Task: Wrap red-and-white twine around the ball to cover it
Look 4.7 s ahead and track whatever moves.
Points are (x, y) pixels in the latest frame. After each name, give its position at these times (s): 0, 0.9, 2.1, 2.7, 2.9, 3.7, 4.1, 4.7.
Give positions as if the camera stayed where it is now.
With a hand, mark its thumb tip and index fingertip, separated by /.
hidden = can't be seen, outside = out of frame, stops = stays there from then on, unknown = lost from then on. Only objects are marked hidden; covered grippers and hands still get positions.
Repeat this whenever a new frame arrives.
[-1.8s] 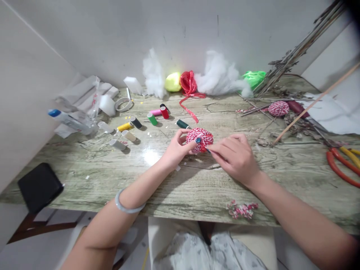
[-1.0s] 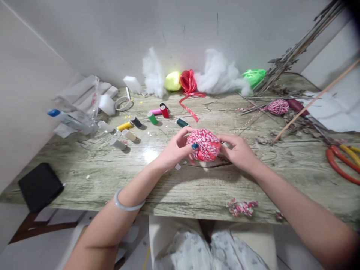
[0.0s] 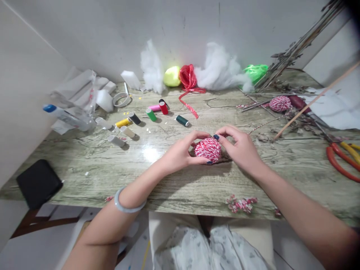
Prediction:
large ball wrapped in red-and-white twine: (208, 150) (202, 142) (201, 139) (200, 139) (199, 140) (201, 141) (202, 143) (196, 141)
left hand: (211, 162)/(210, 138) (208, 153)/(207, 131) (204, 144)/(200, 129) (202, 144)/(199, 130) (201, 144)/(198, 130) (204, 145)/(199, 132) (205, 150)/(200, 134) (200, 148)/(195, 132)
right hand: (218, 138)/(216, 139) (218, 141)/(215, 143) (216, 144)/(211, 145) (213, 148)/(208, 149) (213, 148)/(207, 149) (215, 149)/(207, 150) (219, 153)/(208, 154) (212, 152)/(202, 153)

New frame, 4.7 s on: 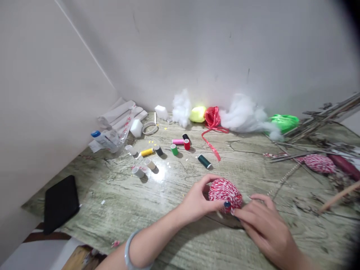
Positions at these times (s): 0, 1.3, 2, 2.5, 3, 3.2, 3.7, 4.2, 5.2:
large ball wrapped in red-and-white twine: (225, 195) (200, 177) (199, 171) (199, 179) (202, 187) (204, 186) (182, 171) (171, 181) (161, 172)
left hand: (230, 209)/(223, 182) (201, 178)/(202, 168) (199, 175)/(197, 164) (190, 178)/(201, 165) (197, 199)/(201, 174) (198, 200)/(202, 174) (177, 178)/(178, 163) (164, 190)/(166, 174) (156, 180)/(166, 163)
right hand: (243, 216)/(233, 216) (207, 192)/(201, 193) (211, 190)/(204, 189) (211, 186)/(211, 193) (212, 183)/(210, 185) (212, 180)/(211, 184) (194, 170)/(191, 170) (182, 169)/(182, 172) (163, 181)/(159, 180)

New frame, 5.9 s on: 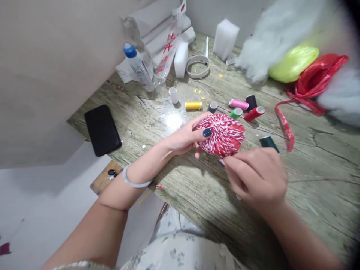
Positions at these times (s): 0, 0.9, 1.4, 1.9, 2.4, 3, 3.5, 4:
large ball wrapped in red-and-white twine: (221, 134) (222, 160) (223, 154) (224, 148) (225, 140) (227, 140) (242, 156) (290, 176)
left hand: (211, 137)/(220, 123) (222, 169)/(224, 146) (224, 165)/(236, 143) (226, 147)/(232, 134) (223, 132)/(228, 127) (226, 137)/(234, 125) (246, 165)/(251, 140) (308, 187)/(308, 163)
right hand: (228, 163)/(221, 165) (234, 146)/(232, 149) (241, 145)/(239, 148) (238, 154)/(234, 154) (234, 161)/(229, 165) (235, 163)/(232, 166) (252, 180)/(247, 181) (296, 188)/(284, 186)

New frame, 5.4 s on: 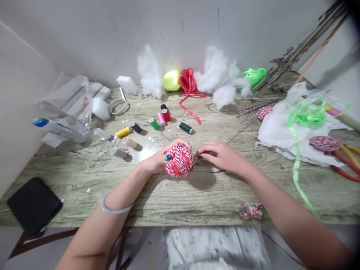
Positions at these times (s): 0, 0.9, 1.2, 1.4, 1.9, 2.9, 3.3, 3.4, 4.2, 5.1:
large ball wrapped in red-and-white twine: (179, 160) (167, 160) (167, 155) (169, 142) (173, 142) (190, 161) (193, 169) (192, 170) (193, 172) (187, 160)
dark green thread spool: (186, 127) (186, 127) (186, 127) (186, 127) (186, 127) (186, 127) (186, 127) (186, 127) (179, 125) (141, 118)
left hand: (173, 162)/(188, 150) (153, 156)/(177, 150) (153, 152)/(179, 143) (161, 134)/(178, 131) (168, 134)/(181, 133) (193, 176)/(194, 147) (196, 187)/(199, 160) (196, 187)/(199, 160) (197, 190)/(200, 163) (192, 174)/(192, 151)
right hand: (201, 155)/(197, 158) (205, 153)/(203, 156) (210, 145)/(209, 151) (214, 148)/(212, 157) (235, 126)/(242, 131) (276, 79)/(278, 79) outside outside (177, 133)/(179, 111) (140, 110)/(142, 102)

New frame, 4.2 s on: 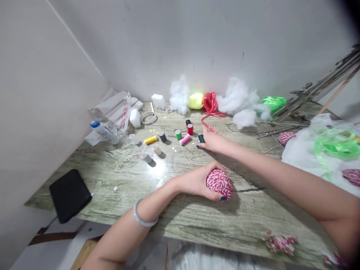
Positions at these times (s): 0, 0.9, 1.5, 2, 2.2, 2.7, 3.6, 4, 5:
large ball wrapped in red-and-white twine: (219, 184) (213, 171) (198, 148) (213, 171) (217, 174) (209, 157) (213, 157) (214, 171) (213, 162)
dark green thread spool: (201, 139) (167, 128) stops
left hand: (223, 203)/(225, 176) (219, 185)/(216, 164) (197, 142)/(200, 143) (220, 181)/(216, 163) (224, 189)/(220, 162) (221, 173)/(207, 148) (208, 150)/(213, 151) (217, 182)/(220, 161) (220, 178)/(216, 153)
right hand: (199, 145)/(202, 126) (175, 122)/(176, 116) (212, 156)/(207, 155) (214, 159)/(221, 167) (218, 153)/(220, 159) (223, 164)/(218, 161) (227, 169)/(223, 171) (224, 165)/(223, 168) (225, 165)/(223, 167)

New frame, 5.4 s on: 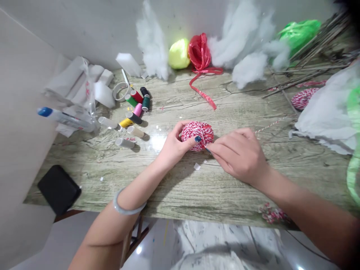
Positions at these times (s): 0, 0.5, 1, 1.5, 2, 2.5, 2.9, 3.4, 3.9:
large ball wrapped in red-and-white twine: (197, 136) (196, 132) (201, 148) (204, 150) (204, 144) (199, 137) (197, 135) (200, 138) (207, 152)
left hand: (202, 138)/(196, 126) (191, 125)/(195, 125) (204, 162)/(206, 135) (209, 164)/(208, 140) (215, 163)/(203, 133) (206, 144)/(199, 123) (195, 130)/(197, 126) (201, 151)/(199, 121) (211, 175)/(214, 141)
right hand: (212, 148)/(208, 150) (212, 147)/(207, 150) (216, 142)/(213, 147) (218, 137)/(217, 139) (220, 137)/(218, 142) (215, 145)/(214, 149) (214, 148)/(210, 153) (215, 145)/(216, 151) (216, 143)/(214, 147)

